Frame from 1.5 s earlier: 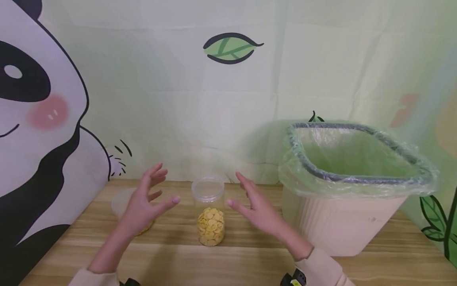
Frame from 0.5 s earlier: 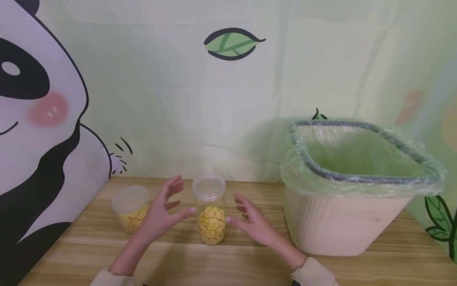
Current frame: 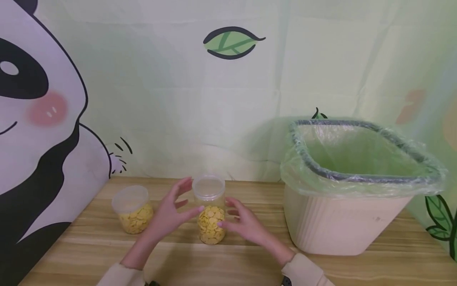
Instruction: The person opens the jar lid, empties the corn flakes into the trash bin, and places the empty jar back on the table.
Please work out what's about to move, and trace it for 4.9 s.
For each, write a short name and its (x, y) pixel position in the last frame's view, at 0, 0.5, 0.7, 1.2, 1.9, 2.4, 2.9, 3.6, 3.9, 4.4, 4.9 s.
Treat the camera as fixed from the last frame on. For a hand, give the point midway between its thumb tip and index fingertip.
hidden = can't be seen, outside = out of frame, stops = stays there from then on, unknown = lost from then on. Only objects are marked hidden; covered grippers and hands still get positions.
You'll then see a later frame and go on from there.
clear round plastic lid: (208, 186) (209, 185) (208, 185) (208, 185) (203, 185) (202, 186) (199, 187) (200, 188) (201, 189) (203, 187) (209, 190)
left hand: (198, 188) (203, 184) (205, 183) (206, 182) (202, 182) (200, 183) (198, 185) (199, 185) (200, 186) (201, 184) (207, 187)

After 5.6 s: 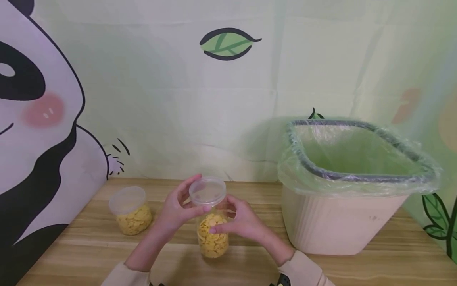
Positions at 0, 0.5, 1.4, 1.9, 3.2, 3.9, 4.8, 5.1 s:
tall clear jar of corn flakes: (211, 221) (212, 221) (215, 215) (212, 214) (208, 208) (209, 207) (207, 217) (205, 214)
clear round plastic lid: (208, 191) (208, 192) (218, 181) (218, 181) (228, 189) (233, 190) (230, 195) (229, 195)
left hand: (205, 186) (205, 187) (208, 211) (208, 211) (200, 211) (200, 211) (202, 219) (197, 217)
right hand: (211, 206) (213, 206) (216, 201) (215, 200) (224, 183) (226, 183) (222, 188) (226, 189)

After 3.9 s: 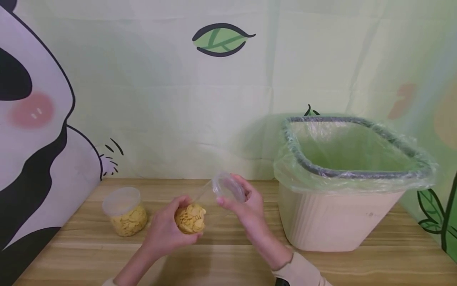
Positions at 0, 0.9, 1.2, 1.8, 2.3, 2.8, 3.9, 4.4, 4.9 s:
tall clear jar of corn flakes: (205, 207) (203, 217) (201, 214) (200, 214) (199, 221) (198, 218) (198, 215) (200, 221) (198, 217)
clear round plastic lid: (228, 189) (226, 194) (224, 194) (226, 197) (225, 202) (223, 198) stops
left hand: (196, 211) (198, 219) (193, 217) (191, 216) (192, 222) (190, 219) (189, 216) (193, 223) (189, 218)
right hand: (222, 182) (218, 187) (222, 188) (222, 190) (221, 195) (222, 191) (221, 189) (222, 194) (224, 188)

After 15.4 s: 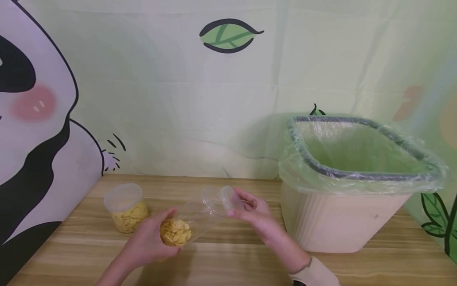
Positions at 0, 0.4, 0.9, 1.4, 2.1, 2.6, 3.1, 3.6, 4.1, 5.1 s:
clear round plastic lid: (232, 201) (234, 204) (235, 208) (229, 219) (225, 227) (224, 231) stops
right hand: (229, 195) (232, 199) (232, 203) (226, 211) (222, 220) (222, 224) (221, 227) (221, 227) (221, 227) (227, 222)

